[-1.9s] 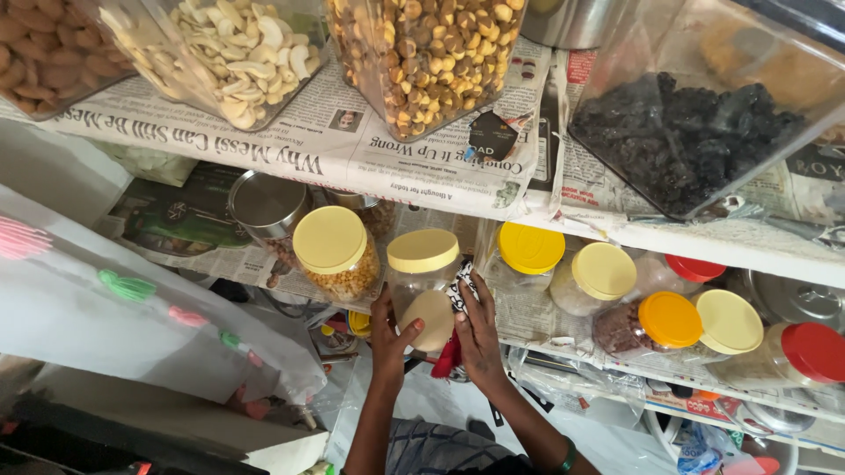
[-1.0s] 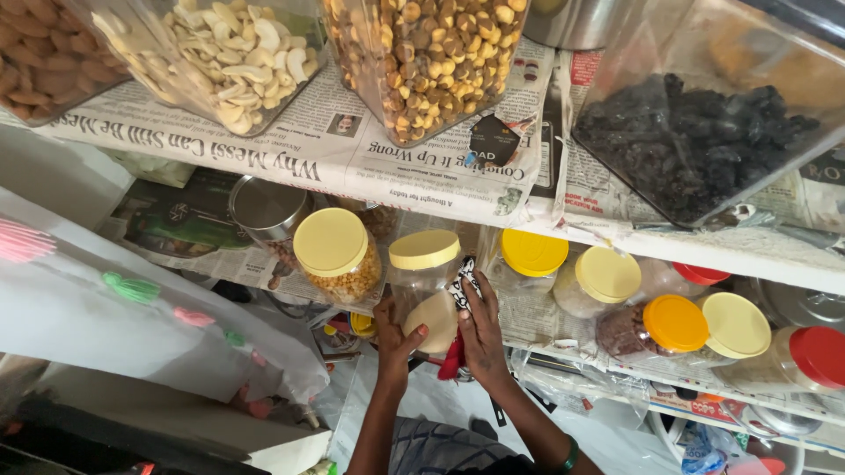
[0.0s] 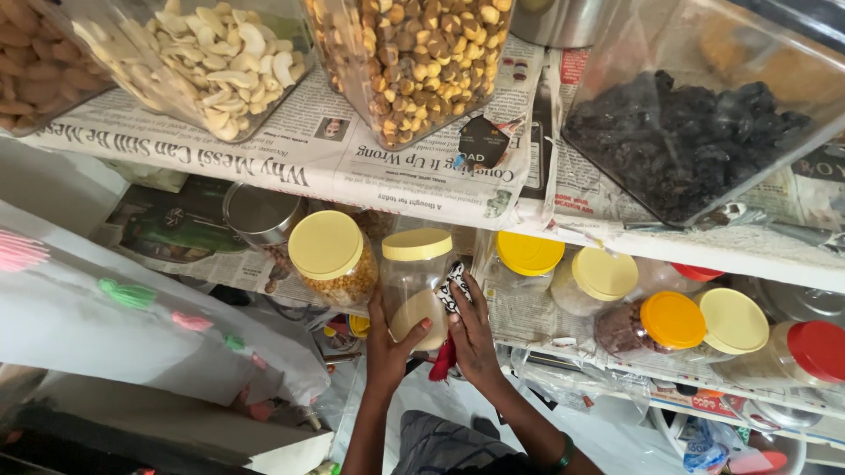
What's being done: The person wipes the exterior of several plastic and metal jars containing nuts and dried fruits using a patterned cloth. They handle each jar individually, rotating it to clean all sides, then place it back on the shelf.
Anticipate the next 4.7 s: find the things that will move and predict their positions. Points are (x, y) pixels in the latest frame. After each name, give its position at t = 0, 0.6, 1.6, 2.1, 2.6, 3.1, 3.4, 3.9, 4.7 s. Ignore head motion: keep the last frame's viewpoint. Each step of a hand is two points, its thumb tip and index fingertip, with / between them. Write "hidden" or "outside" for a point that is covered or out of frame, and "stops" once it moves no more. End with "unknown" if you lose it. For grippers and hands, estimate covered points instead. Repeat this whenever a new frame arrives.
cream-lidded plastic jar of pale powder: (419, 288) (416, 280) (425, 274) (440, 247) (446, 233) (459, 220) stops
cream-lidded plastic jar of yellow lentils: (334, 260) (334, 260) (334, 260) (334, 260) (334, 260) (334, 260) (332, 261) (430, 302) (429, 309)
black, white and red patterned cloth: (450, 303) (463, 311) (456, 351) (473, 343) (504, 327) (485, 328) (475, 330) (494, 293) (415, 282)
left hand: (428, 323)/(382, 281) (426, 319)/(380, 286) (449, 315)/(387, 281) (463, 276)/(401, 245) (461, 248)/(418, 219) (400, 270)/(336, 273) (380, 274)/(289, 273) (463, 330)/(390, 287) (462, 336)/(399, 293)
right hand: (453, 315)/(452, 283) (468, 308)/(480, 275) (468, 311)/(440, 328) (487, 304)/(463, 314) (519, 307)/(507, 297) (499, 307)/(506, 277) (485, 311)/(476, 302) (500, 297)/(493, 275) (446, 327)/(410, 292)

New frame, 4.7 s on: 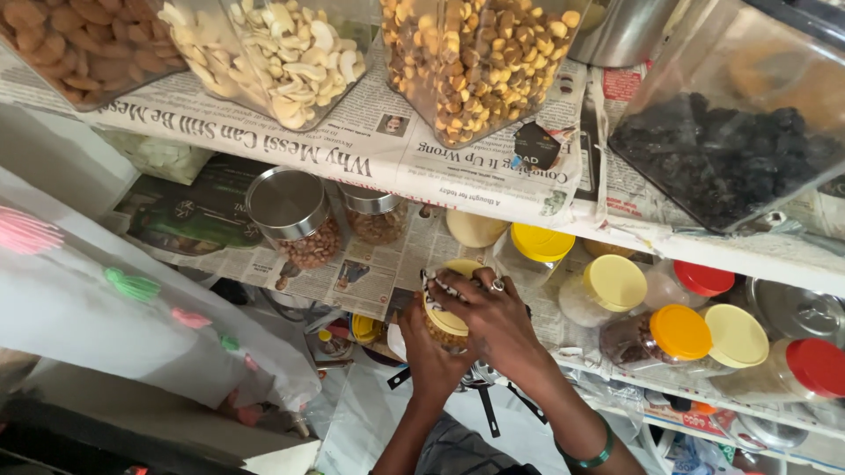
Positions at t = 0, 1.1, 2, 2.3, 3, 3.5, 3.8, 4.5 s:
cream-lidded plastic jar of yellow lentils: (449, 310) (454, 308) (411, 295) (405, 290) (401, 283) (398, 291) (412, 290) (413, 283)
black, white and red patterned cloth: (438, 282) (490, 338) (449, 301) (443, 287) (438, 293) (444, 287) (455, 279) (451, 292)
left hand: (478, 339)/(419, 294) (482, 345)/(434, 289) (407, 301)/(389, 260) (391, 290)/(371, 248) (418, 296)/(376, 253) (405, 312)/(377, 260) (408, 314)/(390, 256) (429, 291)/(391, 246)
right hand: (467, 327)/(434, 291) (483, 353)/(501, 319) (444, 314)/(441, 291) (441, 303)/(439, 279) (428, 312)/(427, 287) (442, 304)/(441, 279) (455, 299)/(452, 272) (444, 307)/(445, 281)

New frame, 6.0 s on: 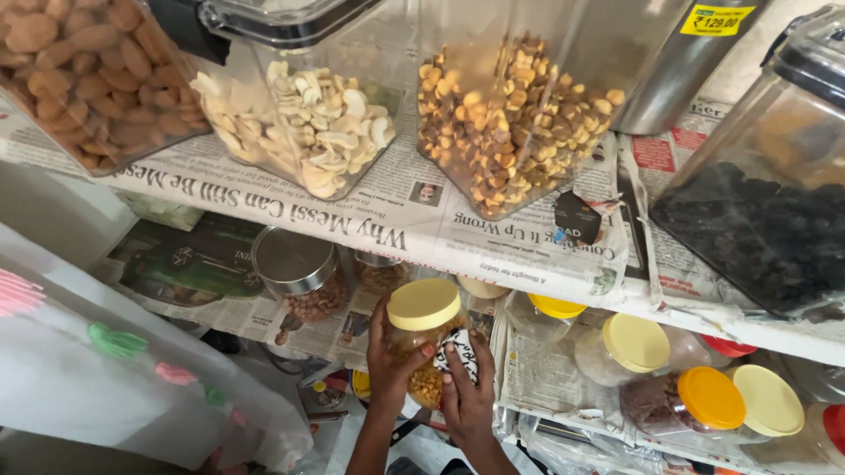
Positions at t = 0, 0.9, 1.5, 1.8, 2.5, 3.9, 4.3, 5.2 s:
cream-lidded plastic jar of yellow lentils: (426, 340) (425, 337) (441, 335) (441, 341) (427, 341) (402, 354) (410, 347) (449, 351)
black, white and red patterned cloth: (456, 354) (462, 340) (483, 332) (482, 335) (463, 346) (463, 362) (461, 402) (507, 344)
left hand: (432, 346)/(391, 293) (417, 341)/(384, 304) (440, 355)/(409, 296) (426, 358)/(410, 304) (439, 366)/(391, 315) (383, 381)/(377, 332) (400, 382)/(371, 335) (474, 395)/(417, 326)
right hand: (452, 372)/(450, 344) (456, 358)/(457, 328) (480, 351)/(481, 320) (482, 352)/(481, 321) (457, 367)/(462, 337) (480, 359)/(468, 335) (486, 362)/(453, 356) (521, 371)/(509, 335)

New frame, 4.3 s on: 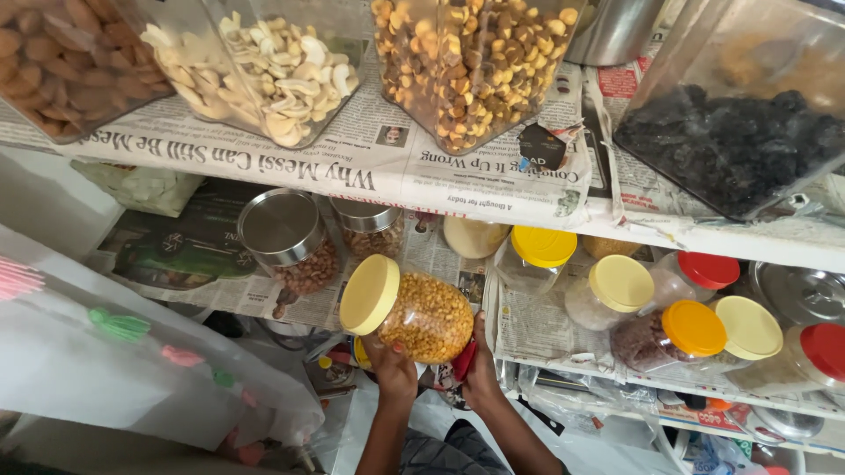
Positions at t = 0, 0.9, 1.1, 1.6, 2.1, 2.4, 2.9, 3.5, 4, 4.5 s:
cream-lidded plastic jar of yellow lentils: (408, 311) (443, 308) (442, 307) (437, 306) (432, 312) (439, 303) stops
black, white and red patterned cloth: (463, 359) (496, 293) (474, 280) (446, 269) (422, 279) (427, 295) (441, 308) (467, 309) (449, 279) (418, 303)
left hand: (401, 344)/(369, 304) (472, 347)/(410, 288) stops
right hand: (484, 318)/(453, 317) (512, 316)/(497, 283) (497, 308)/(472, 275) (469, 292)/(444, 267) (447, 314)/(416, 283) (455, 336)/(422, 304) (479, 345)/(439, 319) (506, 342)/(461, 314) (471, 300)/(445, 279) (459, 334)/(417, 308)

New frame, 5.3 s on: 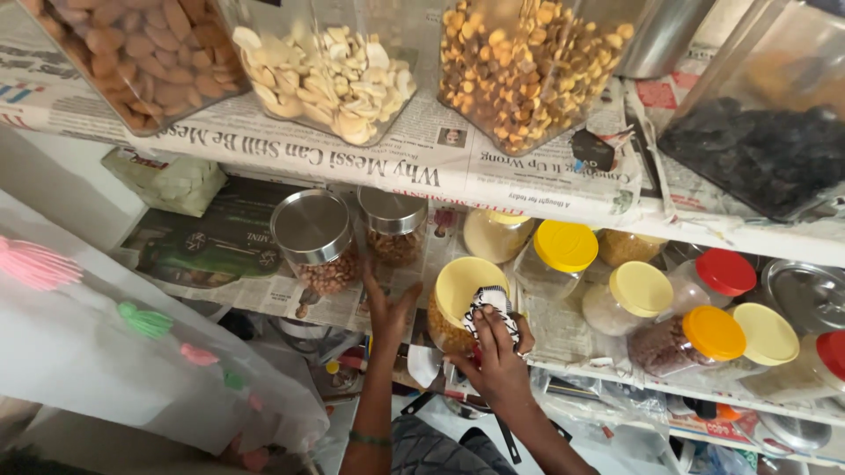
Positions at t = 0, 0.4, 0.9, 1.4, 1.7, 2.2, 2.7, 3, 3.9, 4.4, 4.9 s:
cream-lidded plastic jar of yellow lentils: (465, 306) (466, 306) (463, 283) (421, 233) (416, 224) (421, 229) stops
steel-lidded glass jar of brown dried fruit: (393, 227) (392, 221) (387, 283) (397, 303) (408, 304) (461, 296) (449, 289) (450, 287) (442, 287) (426, 291) (421, 290)
black, white and red patterned cloth: (490, 314) (489, 314) (488, 289) (457, 228) (450, 220) (477, 276) (441, 272) (441, 283) (483, 272) (455, 319) (450, 326)
left hand: (422, 288)/(369, 257) (428, 243)/(359, 224) (425, 313)/(347, 293) (434, 339)/(357, 306) (441, 340)/(365, 301) (485, 337)/(404, 276) (485, 323)/(415, 270) (484, 322)/(416, 270) (465, 320)/(403, 267) (402, 297)/(368, 270) (392, 303)/(368, 267)
right hand: (450, 359)/(478, 317) (446, 349)/(480, 313) (449, 329)/(480, 290) (445, 262)/(456, 225) (447, 239)/(450, 211) (501, 295)/(479, 271) (466, 296)/(436, 268) (461, 321)/(434, 293) (502, 293)/(482, 259) (462, 348)/(448, 327) (450, 349)/(442, 326)

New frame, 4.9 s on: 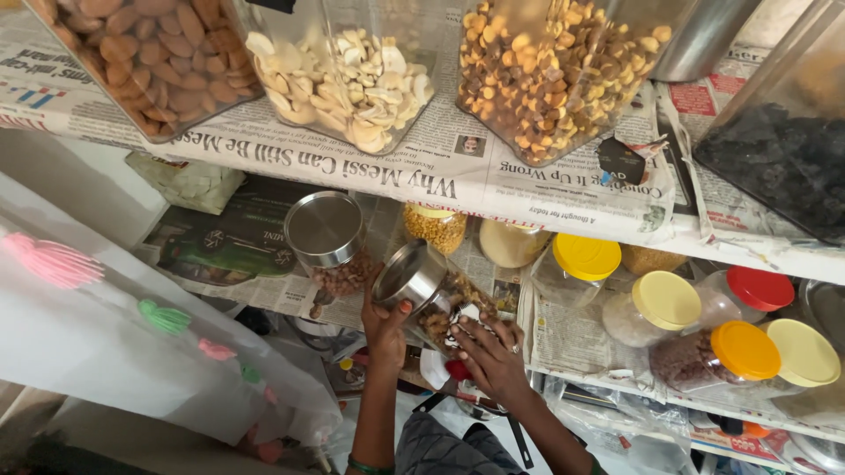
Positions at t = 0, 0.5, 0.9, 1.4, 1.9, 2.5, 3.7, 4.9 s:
steel-lidded glass jar of brown dried fruit: (436, 298) (454, 300) (471, 301) (471, 291) (466, 296) (463, 300) (478, 294) (480, 303)
black, white and red patterned cloth: (465, 330) (482, 318) (503, 314) (485, 302) (480, 307) (485, 317) (504, 309) (510, 318)
left hand: (406, 306)/(382, 265) (439, 319)/(417, 260) (445, 315)/(433, 264) (471, 289)/(453, 258) (463, 288)/(460, 276) (440, 292)/(445, 287) (442, 279)/(423, 257) (451, 313)/(447, 268)
right hand: (463, 353)/(456, 330) (480, 334)/(473, 310) (505, 318)/(501, 288) (470, 326)/(475, 291) (470, 334)/(473, 301) (489, 319)/(488, 285) (503, 318)/(513, 287) (508, 327)/(517, 291)

